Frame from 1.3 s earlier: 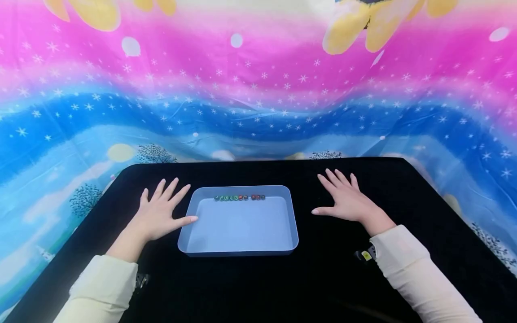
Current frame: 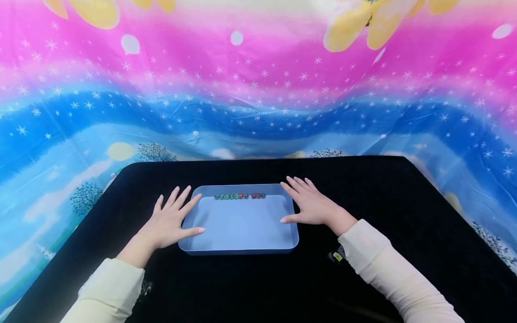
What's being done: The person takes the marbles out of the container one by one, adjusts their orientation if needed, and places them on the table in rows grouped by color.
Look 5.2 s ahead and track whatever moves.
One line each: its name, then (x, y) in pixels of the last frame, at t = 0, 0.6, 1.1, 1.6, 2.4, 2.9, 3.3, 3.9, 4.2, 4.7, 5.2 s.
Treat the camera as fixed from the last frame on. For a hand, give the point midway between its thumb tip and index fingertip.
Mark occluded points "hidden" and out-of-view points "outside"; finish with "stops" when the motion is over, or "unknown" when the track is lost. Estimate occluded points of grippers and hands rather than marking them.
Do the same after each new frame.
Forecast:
right hand: (283, 201) (271, 204) (269, 199) (265, 197) (263, 199) (263, 199) (265, 199) (267, 201) (268, 200) (269, 197) (274, 198)

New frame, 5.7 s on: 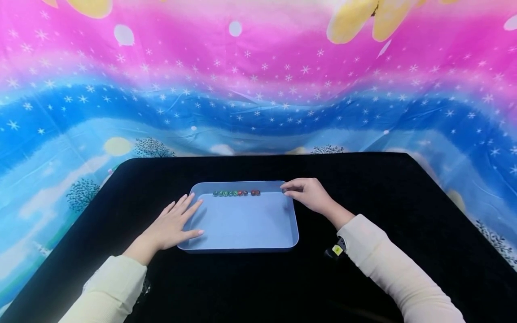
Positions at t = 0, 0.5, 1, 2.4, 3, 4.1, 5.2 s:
dark glass marble: (284, 191) (295, 190) (305, 193) (311, 200) stops
right hand: (285, 191) (297, 190) (306, 193) (313, 201) (312, 201) (307, 192) (288, 189)

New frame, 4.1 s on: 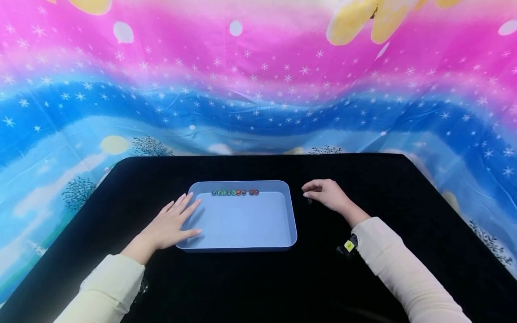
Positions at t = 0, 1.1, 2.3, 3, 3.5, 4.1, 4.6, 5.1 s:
right hand: (306, 192) (286, 188) (272, 182) (265, 179) (262, 179) (257, 185) (254, 189) (255, 192)

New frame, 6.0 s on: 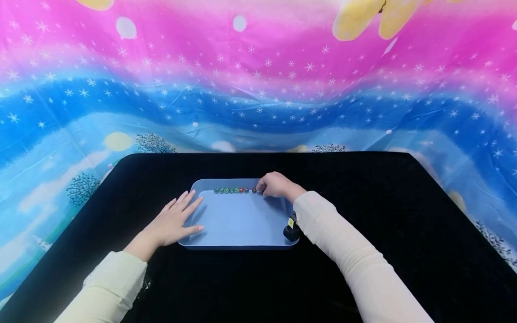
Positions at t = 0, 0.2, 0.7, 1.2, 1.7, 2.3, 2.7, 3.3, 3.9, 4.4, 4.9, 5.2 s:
red glass marble: (260, 190) (261, 190) (261, 191) (260, 184) (269, 180) (279, 182) (284, 185) (298, 187) (312, 188) (322, 191) (330, 194) (336, 196)
right hand: (262, 194) (265, 194) (265, 194) (261, 184) (269, 180) (280, 181) (285, 182) (301, 185) (313, 186) (323, 188) (332, 191) (337, 193)

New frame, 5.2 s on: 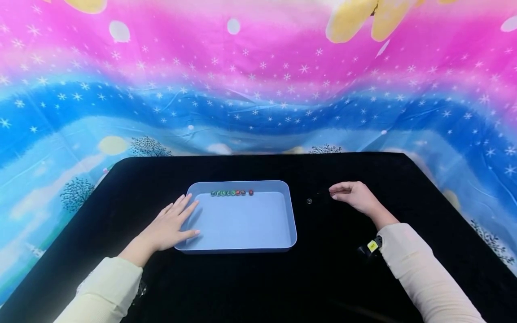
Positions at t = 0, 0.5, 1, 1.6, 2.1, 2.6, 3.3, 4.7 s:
right hand: (334, 194) (334, 197) (335, 199) (335, 200) (336, 198) (336, 193) (313, 193) (271, 185)

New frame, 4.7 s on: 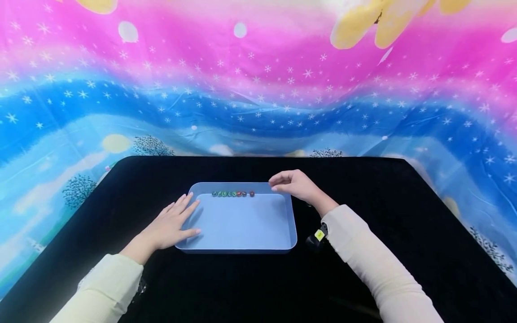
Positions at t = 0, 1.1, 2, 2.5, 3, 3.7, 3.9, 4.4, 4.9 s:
right hand: (273, 186) (257, 183) (251, 191) (251, 195) (254, 199) (255, 198) (254, 198) (252, 192) (252, 186)

